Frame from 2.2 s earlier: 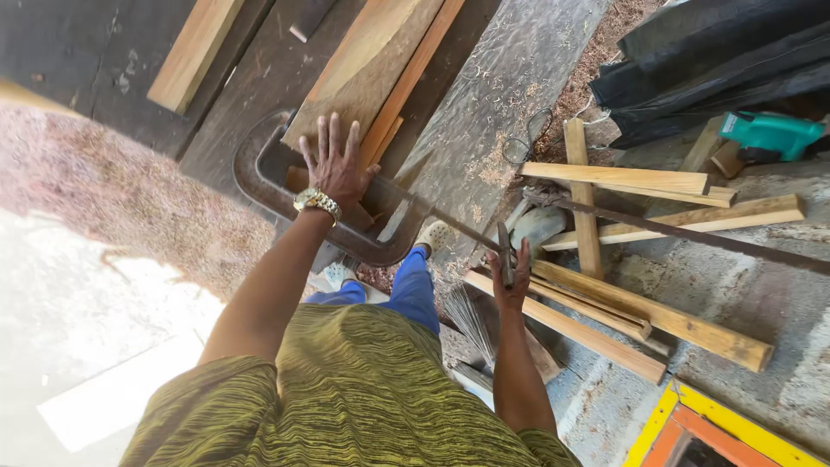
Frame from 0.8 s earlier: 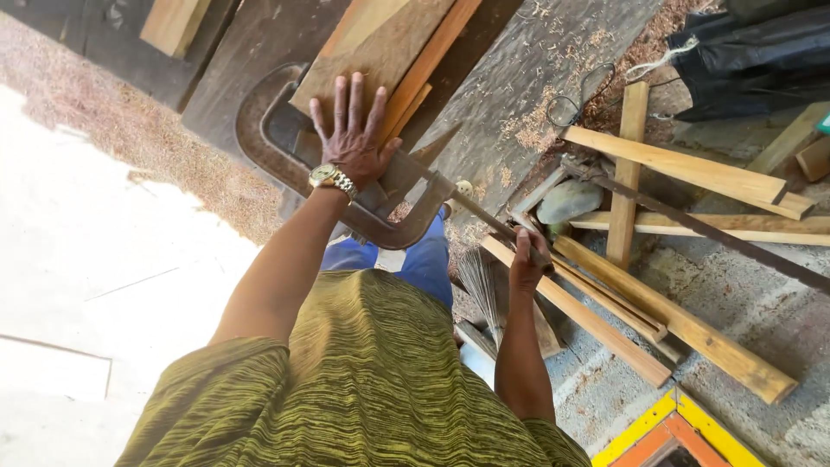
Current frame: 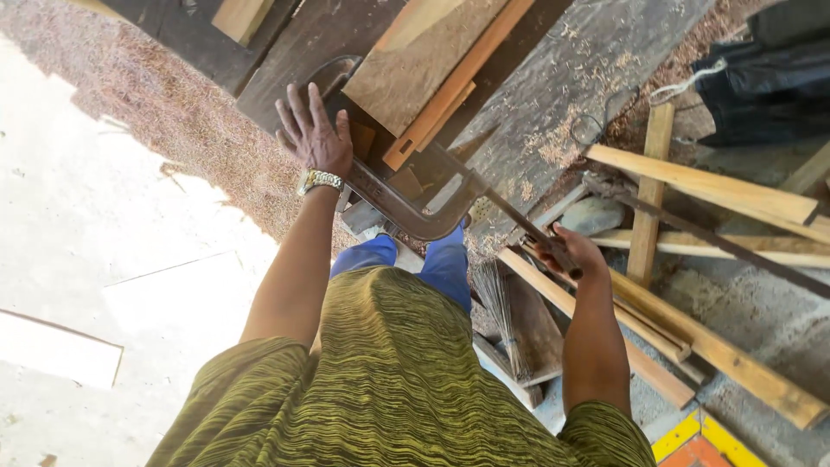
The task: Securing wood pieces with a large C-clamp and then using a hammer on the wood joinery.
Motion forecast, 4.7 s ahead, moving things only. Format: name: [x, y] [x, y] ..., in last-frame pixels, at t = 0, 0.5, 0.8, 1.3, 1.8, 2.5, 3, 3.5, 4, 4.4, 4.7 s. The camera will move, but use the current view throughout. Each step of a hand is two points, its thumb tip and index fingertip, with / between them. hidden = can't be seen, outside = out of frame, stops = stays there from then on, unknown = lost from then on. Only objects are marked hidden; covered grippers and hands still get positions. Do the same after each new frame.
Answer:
left hand: [343, 113]/[311, 82] [325, 128]/[319, 80] [325, 131]/[319, 81] [324, 125]/[318, 79] [324, 127]/[318, 81] [325, 131]/[317, 83] [329, 131]/[314, 82] [392, 209]/[392, 214] [398, 213]/[385, 212] [392, 203]/[387, 207] [406, 211]/[390, 227]
right hand: [558, 220]/[538, 244] [544, 225]/[545, 231] [564, 214]/[571, 215] [634, 221]/[604, 224] [585, 268]/[560, 270] [509, 283]/[521, 285] [481, 181]/[488, 177] [461, 177]/[473, 181] [464, 177]/[487, 177] [462, 161]/[483, 155] [587, 176]/[609, 176]

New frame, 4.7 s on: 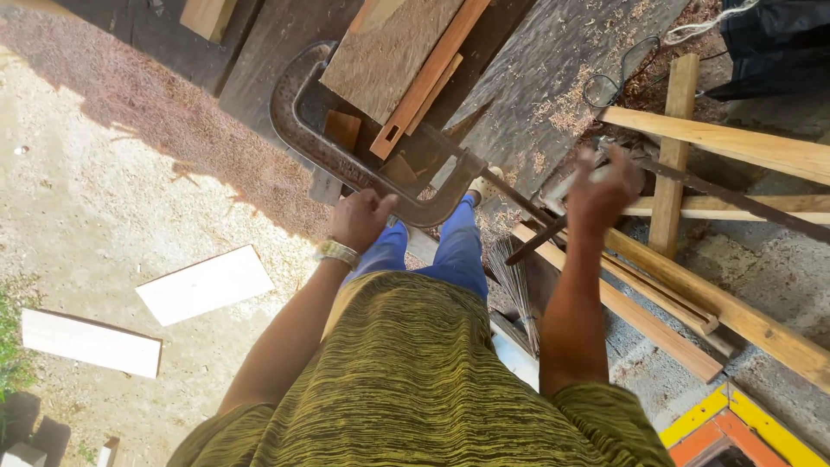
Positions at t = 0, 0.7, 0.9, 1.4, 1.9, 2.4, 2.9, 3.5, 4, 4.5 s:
left hand: [398, 203]/[384, 221] [468, 202]/[445, 189] stops
right hand: [588, 150]/[613, 147] [608, 214]/[591, 212] [590, 234]/[580, 233] [533, 272]/[543, 249] [518, 249]/[537, 236] [523, 250]/[534, 244] [532, 243]/[541, 237] [534, 242]/[538, 241] [546, 243]/[536, 247] [559, 249]/[579, 223]

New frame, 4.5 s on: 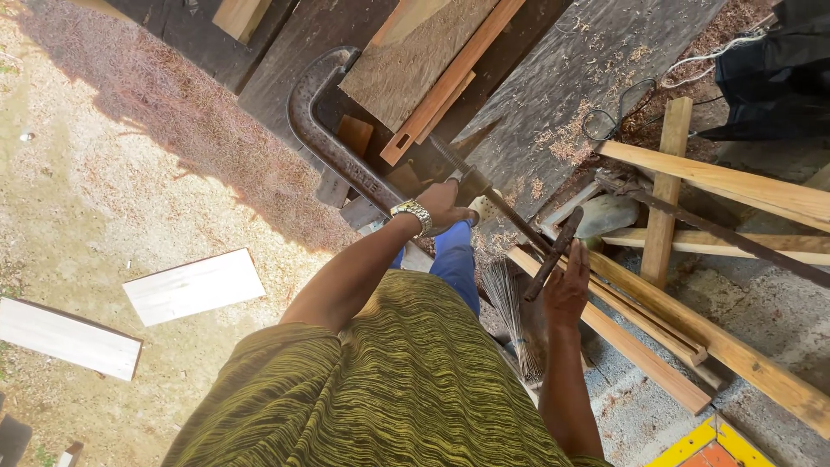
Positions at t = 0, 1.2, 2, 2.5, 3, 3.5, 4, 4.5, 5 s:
left hand: [474, 216]/[450, 196] [466, 215]/[437, 194] [463, 213]/[431, 195] [460, 210]/[434, 192] [462, 209]/[437, 191] [467, 206]/[447, 192] [465, 208]/[447, 193] [465, 212]/[446, 193] [343, 344]/[350, 341]
right hand: [558, 263]/[578, 239] [560, 241]/[534, 255] [532, 252]/[565, 241] [539, 242]/[548, 252] [548, 245]/[576, 249] [555, 240]/[594, 256] [552, 234]/[559, 232] [590, 239]/[559, 238] [533, 266]/[519, 269]

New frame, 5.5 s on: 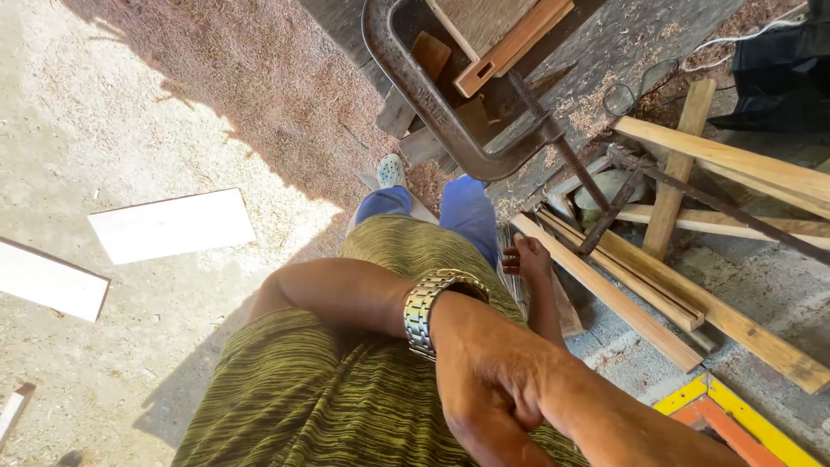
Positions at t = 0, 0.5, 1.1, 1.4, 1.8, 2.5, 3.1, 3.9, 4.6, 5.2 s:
large rusty C-clamp: [438, 117] [438, 117] [438, 117] [438, 117] [438, 117] [432, 123] [418, 135] [417, 132] [412, 140] [419, 129]
left hand: [543, 455]/[611, 466] outside [431, 204]/[438, 196] [414, 107]/[414, 111] outside outside outside outside outside outside
right hand: [517, 234]/[513, 238] [504, 238]/[503, 238] [507, 234]/[501, 241] [516, 228]/[507, 235] [520, 223]/[511, 232] [638, 241]/[610, 241] [623, 174]/[603, 204] [625, 176]/[602, 201] [624, 165]/[616, 183] [651, 189]/[621, 192]

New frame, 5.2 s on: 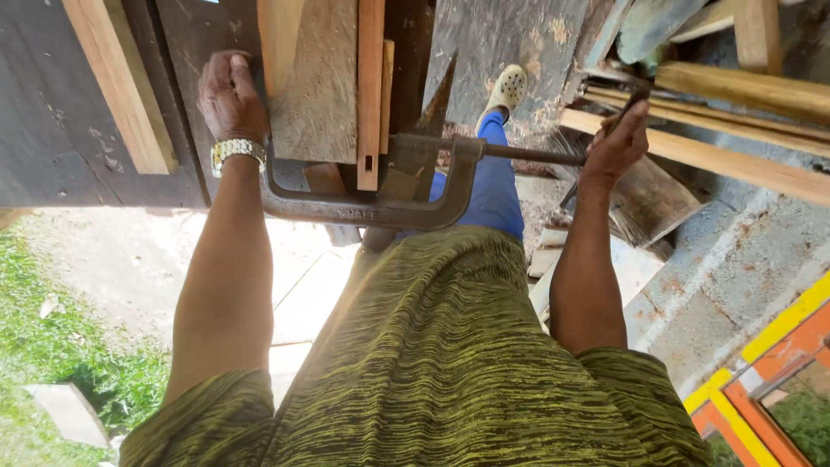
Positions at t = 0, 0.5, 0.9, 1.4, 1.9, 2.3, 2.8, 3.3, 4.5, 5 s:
left hand: [236, 57]/[247, 62] [230, 54]/[242, 59] [231, 51]/[240, 51] [237, 61]/[246, 56] [224, 97]/[212, 90] [293, 179]/[220, 164] [303, 184]/[225, 155] [307, 188]/[222, 159] [412, 255]/[408, 238] [419, 226]/[435, 220]
right hand: [644, 108]/[611, 126] [595, 120]/[653, 100] [557, 151]/[580, 162] [596, 110]/[590, 146] [589, 224]/[601, 203] [590, 196]/[627, 186] [609, 156]/[609, 154] [597, 128]/[669, 111] [586, 215]/[581, 216] [687, 122]/[671, 130]

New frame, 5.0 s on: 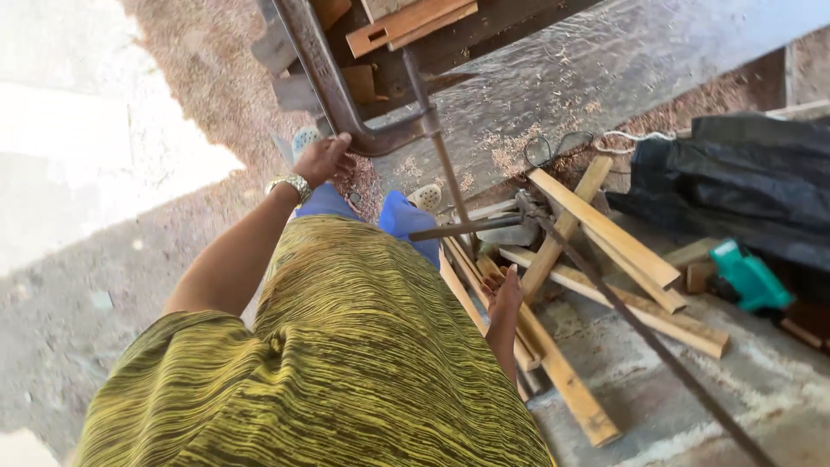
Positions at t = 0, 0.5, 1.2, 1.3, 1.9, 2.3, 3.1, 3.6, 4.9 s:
large rusty C-clamp: [324, 80] [324, 91] [329, 97] [331, 100] [340, 134] [342, 135] [336, 130] [332, 122] [333, 109]
left hand: [347, 134]/[351, 151] [338, 135]/[362, 146] [341, 146]/[362, 154] [345, 154]/[367, 162] [471, 235]/[440, 214] [474, 242]/[446, 220] [468, 239]/[452, 225] [468, 238]/[452, 224] [462, 219]/[453, 219]
right hand: [516, 265]/[503, 266] [557, 220]/[551, 224] [531, 192]/[530, 194] [533, 190]/[531, 190] [560, 179]/[559, 180] [568, 186]/[566, 186] [572, 177]/[570, 179] [575, 182]/[572, 181] [591, 173]/[587, 174]

